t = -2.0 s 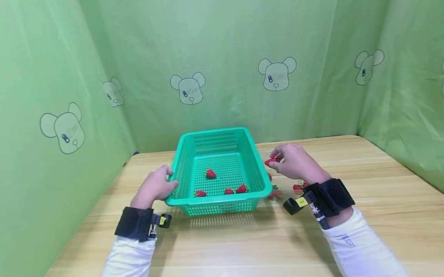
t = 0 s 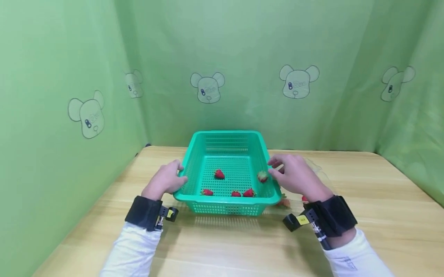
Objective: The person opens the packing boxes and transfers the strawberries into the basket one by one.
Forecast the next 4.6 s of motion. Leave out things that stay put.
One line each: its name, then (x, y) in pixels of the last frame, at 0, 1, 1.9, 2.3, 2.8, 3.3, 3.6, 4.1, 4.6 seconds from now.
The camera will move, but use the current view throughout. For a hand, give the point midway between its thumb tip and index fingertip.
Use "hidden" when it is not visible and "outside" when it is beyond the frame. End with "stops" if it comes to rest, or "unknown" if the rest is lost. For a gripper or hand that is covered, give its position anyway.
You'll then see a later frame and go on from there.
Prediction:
red strawberry: (262, 177) (253, 194) stops
red strawberry: hidden hidden hidden hidden hidden (285, 192) (286, 190) (287, 185) (288, 181)
right hand: (279, 169) (295, 173) (296, 190) (296, 198) (297, 200) (301, 199) (299, 196) (296, 190) (295, 188)

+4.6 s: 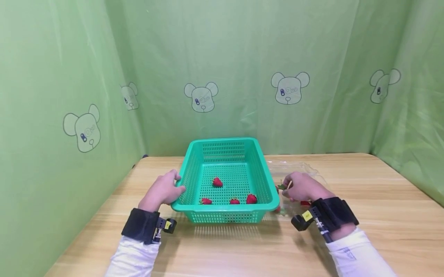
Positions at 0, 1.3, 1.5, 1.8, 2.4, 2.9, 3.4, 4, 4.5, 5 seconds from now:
red strawberry: (286, 185) (287, 175) (287, 174) (285, 174) (282, 173) (277, 174) (275, 174) (272, 176) (232, 195) (232, 195)
right hand: (293, 192) (290, 180) (289, 179) (289, 177) (285, 175) (280, 176) (278, 178) (277, 178) (280, 174) (286, 174)

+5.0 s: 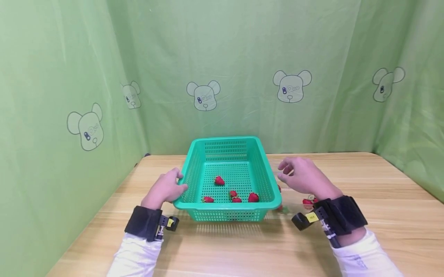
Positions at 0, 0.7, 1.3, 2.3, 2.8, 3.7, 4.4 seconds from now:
red strawberry: (307, 202) (307, 202) (307, 202) (307, 201) (305, 197) (303, 190) (299, 186)
right hand: (288, 173) (307, 182) (316, 188) (317, 198) unknown

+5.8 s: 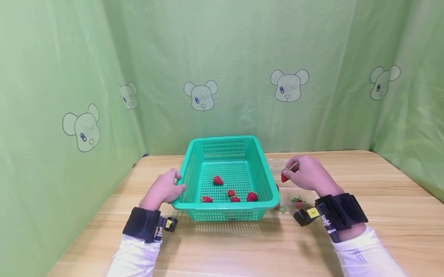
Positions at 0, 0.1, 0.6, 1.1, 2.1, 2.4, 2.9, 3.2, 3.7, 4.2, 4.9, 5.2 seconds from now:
red strawberry: (285, 176) (284, 176) (280, 175) (273, 174) (237, 188) stops
red strawberry: (277, 188) (277, 188) (277, 188) (277, 188) (277, 188) (277, 188) (277, 188) (279, 187) (280, 187) (282, 185) (283, 179) (282, 176)
right hand: (294, 171) (293, 171) (290, 169) (284, 170) (276, 169) (283, 167) (287, 174) (285, 179) (286, 191) (287, 190) (287, 182) (287, 179)

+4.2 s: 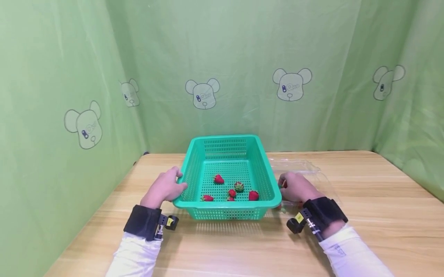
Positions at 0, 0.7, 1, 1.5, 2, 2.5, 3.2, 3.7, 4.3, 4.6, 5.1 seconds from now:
red strawberry: (284, 185) (284, 179) (284, 176) (284, 173) (282, 171) (281, 169) (279, 166) (275, 166) hidden hidden hidden
right hand: (288, 190) (288, 182) (288, 179) (287, 175) (286, 172) (285, 171) (282, 169) (279, 168) (274, 169) (282, 170) (289, 187)

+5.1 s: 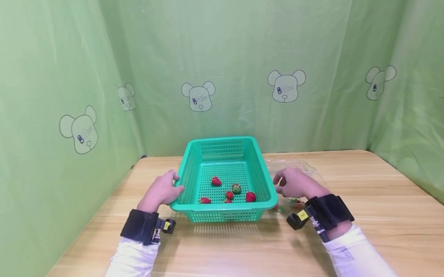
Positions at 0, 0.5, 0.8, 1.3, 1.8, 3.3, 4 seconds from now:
red strawberry: (276, 207) (278, 204) (280, 200) (283, 182) (280, 175) (254, 196) (254, 196)
right hand: (286, 187) (285, 200) (286, 200) (287, 188) (285, 178) (270, 169) (308, 188)

